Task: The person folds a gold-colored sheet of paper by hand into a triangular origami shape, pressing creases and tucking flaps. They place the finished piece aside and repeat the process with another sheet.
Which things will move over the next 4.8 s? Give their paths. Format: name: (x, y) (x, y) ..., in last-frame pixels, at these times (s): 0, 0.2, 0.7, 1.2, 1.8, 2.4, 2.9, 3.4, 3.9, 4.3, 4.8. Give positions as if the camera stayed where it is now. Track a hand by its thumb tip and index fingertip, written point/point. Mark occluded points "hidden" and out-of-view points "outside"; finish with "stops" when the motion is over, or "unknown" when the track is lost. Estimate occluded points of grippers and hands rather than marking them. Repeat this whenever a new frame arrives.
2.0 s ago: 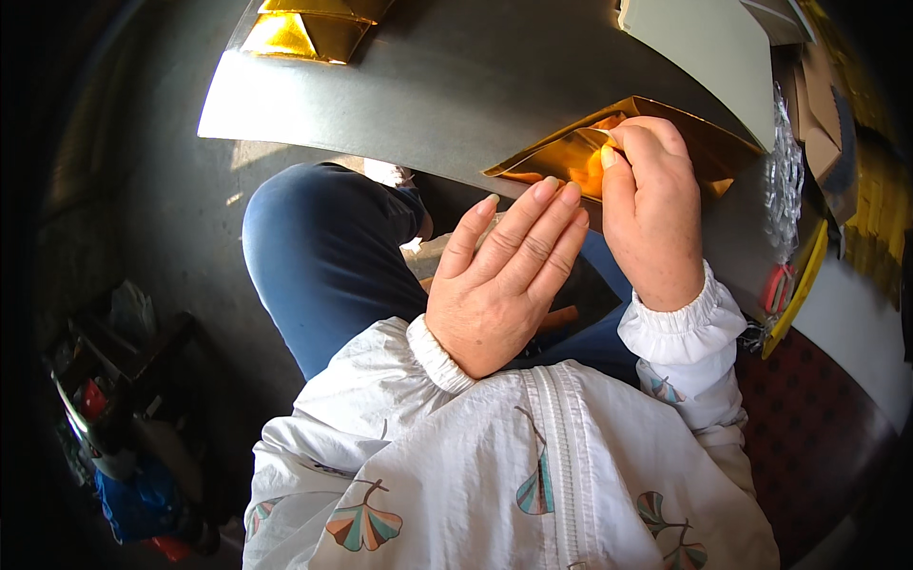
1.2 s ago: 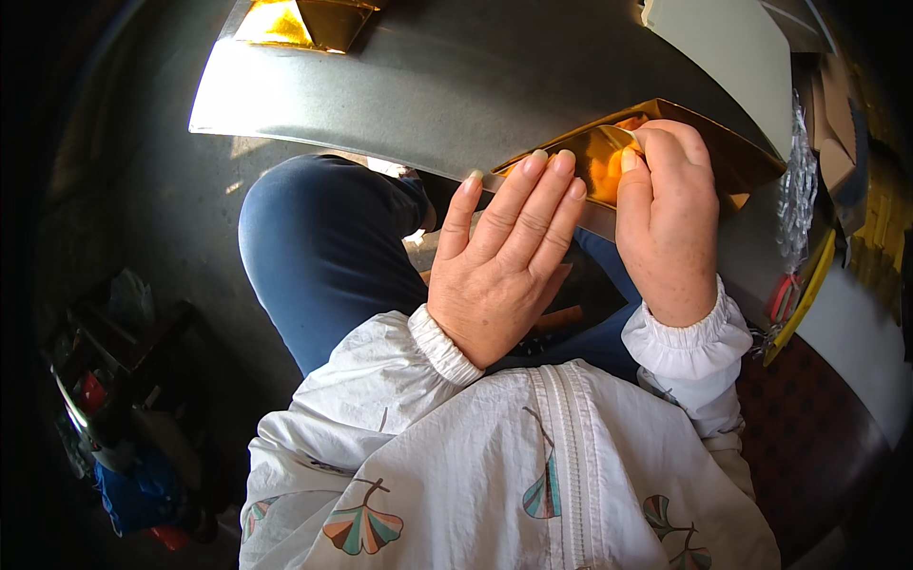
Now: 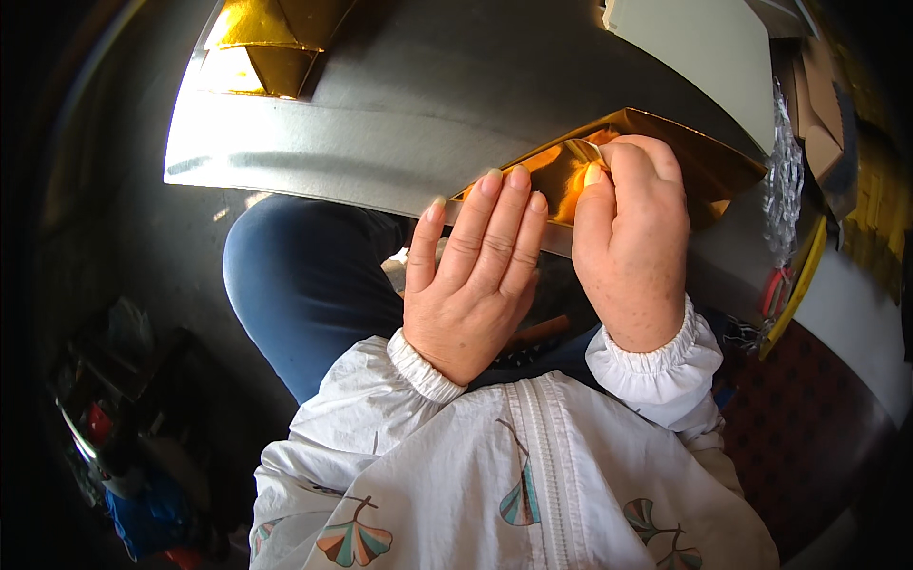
gold foil paper sheet: (585, 164) (584, 163) (588, 164) (581, 165) (606, 154) (613, 156) (615, 155) (595, 160) (628, 183) (603, 214) (613, 198)
left hand: (518, 259)/(532, 191) (518, 261)/(530, 188) (508, 255)/(528, 195) (512, 263)/(526, 192) (518, 254)/(524, 192) (501, 247)/(519, 195) (499, 259)/(525, 186) (512, 268)/(555, 193) (523, 230)/(551, 197) (521, 247)/(567, 222) (550, 144)/(561, 108)
right hand: (603, 172)/(600, 150) (604, 171)/(604, 154) (608, 159)/(608, 155) (601, 160)/(603, 147) (575, 197)/(574, 136) (594, 194)/(583, 138) (603, 187)/(589, 126) (616, 184)/(601, 140) (718, 227)/(729, 146) (628, 260)/(650, 213) (664, 213)/(651, 184)

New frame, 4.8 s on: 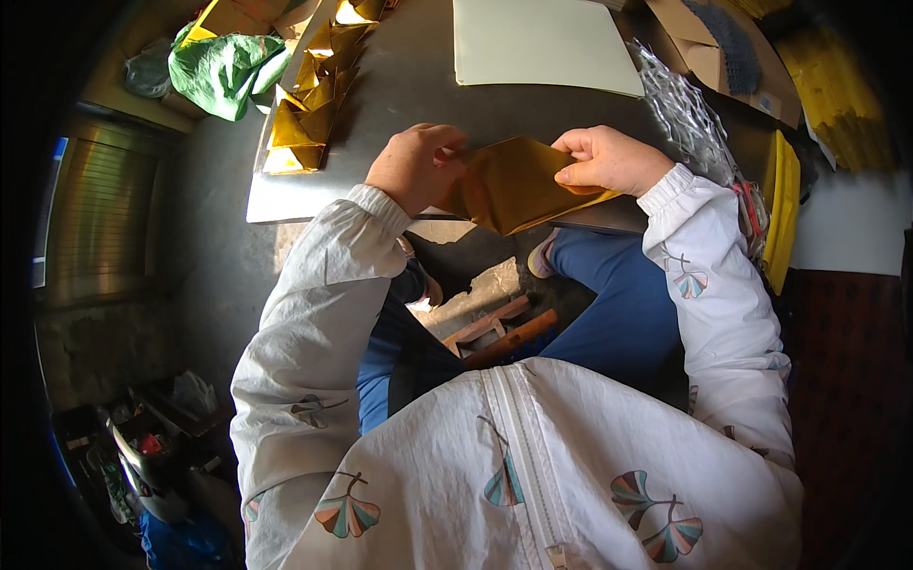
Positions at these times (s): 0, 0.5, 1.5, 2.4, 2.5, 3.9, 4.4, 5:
gold foil paper sheet: (516, 182) (518, 185) (497, 174) (499, 178) (500, 178) (516, 176) (516, 175) (498, 165)
left hand: (456, 163)/(460, 142) (501, 248)/(506, 186) (484, 220)/(481, 171) (481, 226)/(490, 185) (481, 227)/(490, 187) (512, 246)/(504, 175) (505, 258)/(507, 180) (506, 251)/(505, 174)
right hand: (558, 176)/(547, 164) (554, 231)/(535, 178) (528, 158)/(538, 163) (527, 151)/(538, 155) (528, 152)/(538, 156) (548, 145)/(570, 144) (543, 146)/(571, 142) (511, 185)/(514, 155)

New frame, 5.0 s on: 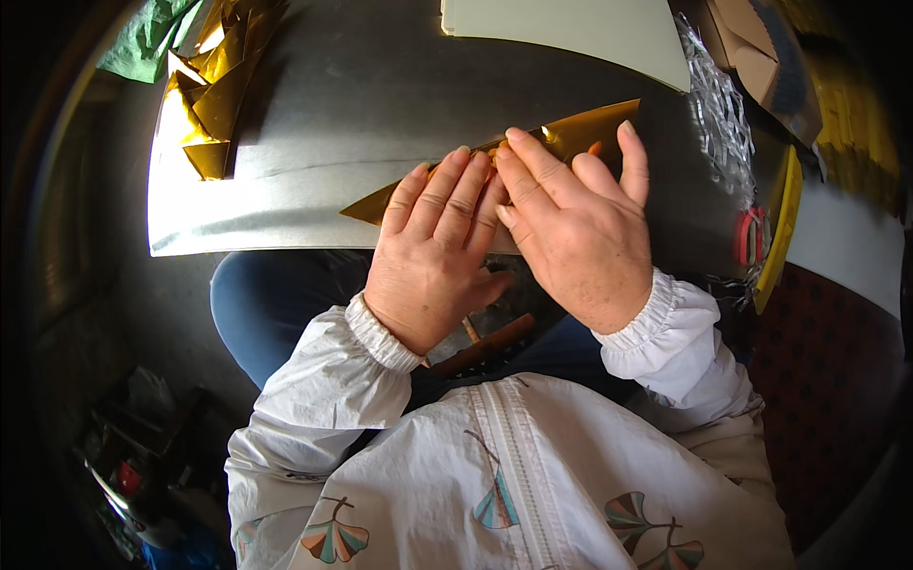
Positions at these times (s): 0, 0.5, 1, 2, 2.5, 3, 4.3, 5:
gold foil paper sheet: (494, 160) (518, 158) (478, 171) (467, 160) (510, 149) (526, 118) (497, 134) (494, 118)
left hand: (492, 271)/(503, 176) (488, 264)/(502, 173) (446, 294)/(461, 194) (420, 256)/(448, 183) (453, 228)/(476, 147) (462, 233)/(483, 154) (462, 228)/(492, 187) (465, 214)/(478, 144)
right hand: (513, 196)/(519, 150) (609, 124)/(643, 86) (496, 188)/(511, 132) (475, 190)/(495, 129) (559, 149)/(587, 102) (499, 235)/(488, 192) (512, 237)/(516, 224) (519, 218)/(523, 218)

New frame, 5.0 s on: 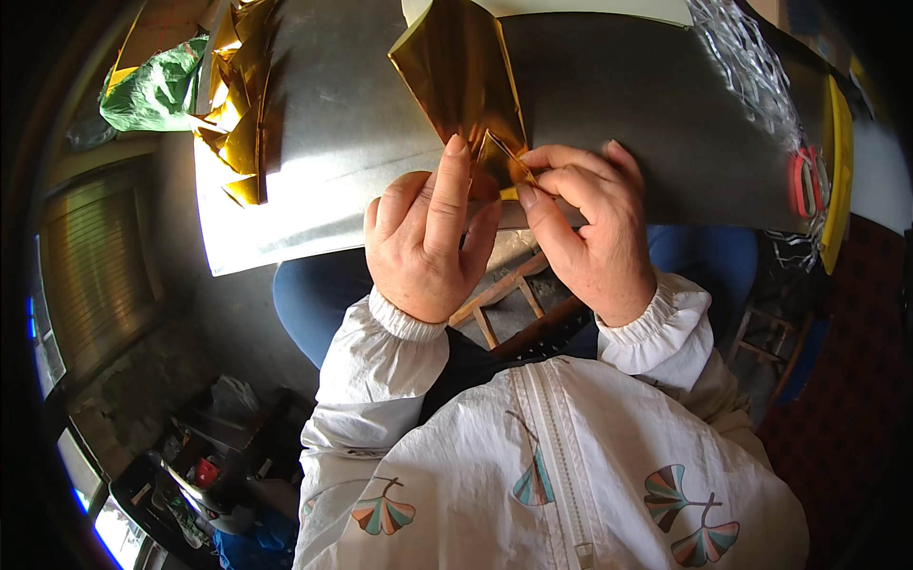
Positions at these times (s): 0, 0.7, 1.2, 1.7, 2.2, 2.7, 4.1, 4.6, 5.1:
gold foil paper sheet: (478, 100) (489, 115) (487, 118) (489, 118) (494, 109) (477, 92) (484, 107) stops
left hand: (479, 198)/(458, 130) (482, 234)/(497, 199) (500, 239)/(508, 191) (491, 235)/(500, 194) (467, 199)/(418, 120) (500, 209)/(461, 109) (469, 194)/(459, 135) (455, 183)/(451, 107) (458, 181)/(445, 112)
right hand: (528, 192)/(536, 192) (521, 174)/(533, 180) (539, 193)/(543, 168) (528, 196)/(536, 170) (529, 194)/(539, 185) (530, 196)/(540, 189) (524, 176)/(544, 176) (532, 177)/(548, 175) (529, 183)/(544, 175)

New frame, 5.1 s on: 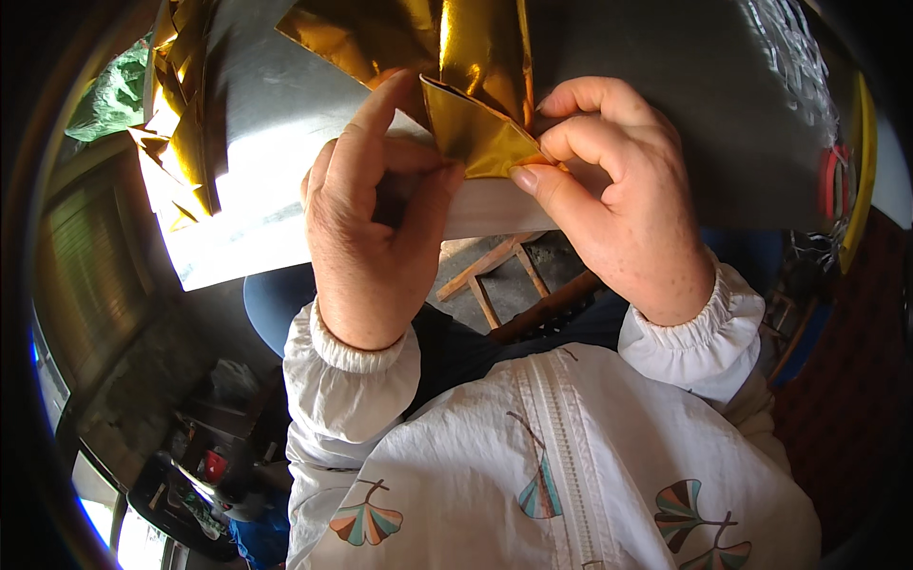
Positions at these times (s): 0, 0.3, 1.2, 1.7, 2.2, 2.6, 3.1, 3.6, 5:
gold foil paper sheet: (468, 74) (460, 73) (450, 77) (449, 74) (452, 60) (455, 50) (450, 44) (446, 45) (444, 65)
left hand: (443, 167)/(420, 81) (440, 168)/(406, 79) (440, 167)/(375, 78) (439, 164)/(376, 79) (444, 186)/(383, 86) (437, 176)/(379, 69) (431, 177)/(351, 66) (437, 168)/(341, 69) (434, 154)/(350, 64)
right hand: (534, 167)/(553, 158) (538, 177)/(552, 162) (539, 183)/(551, 171) (539, 184)/(556, 167) (560, 175)/(568, 169) (565, 170)/(572, 166) (565, 166)/(571, 164) (560, 163)/(570, 160) (578, 250)/(592, 169)

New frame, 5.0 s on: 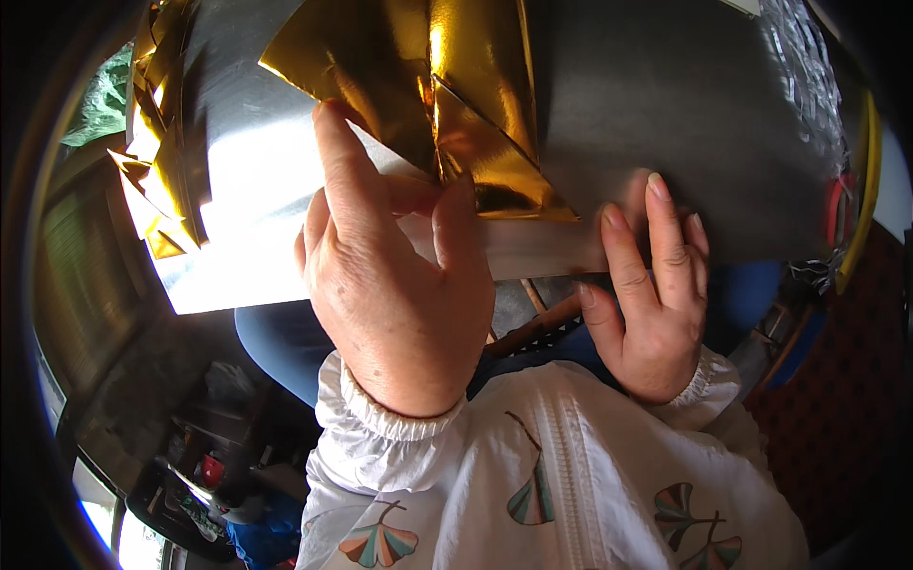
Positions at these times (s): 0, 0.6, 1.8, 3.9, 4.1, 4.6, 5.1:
gold foil paper sheet: (442, 93) (446, 73) (447, 75) (555, 202) (571, 247) (541, 154) (535, 160)
left hand: (430, 189)/(337, 95) (447, 192)/(323, 121) (553, 320)/(510, 158) (523, 265)/(566, 225) (538, 326)/(556, 240) (528, 247)/(540, 142) (499, 269)/(560, 180)
right hand: (577, 285)/(597, 207) (496, 271)/(495, 187) (585, 289)/(603, 194) (580, 233)/(567, 219) (618, 287)/(625, 273) (555, 130)/(565, 135) (588, 231)/(569, 183)

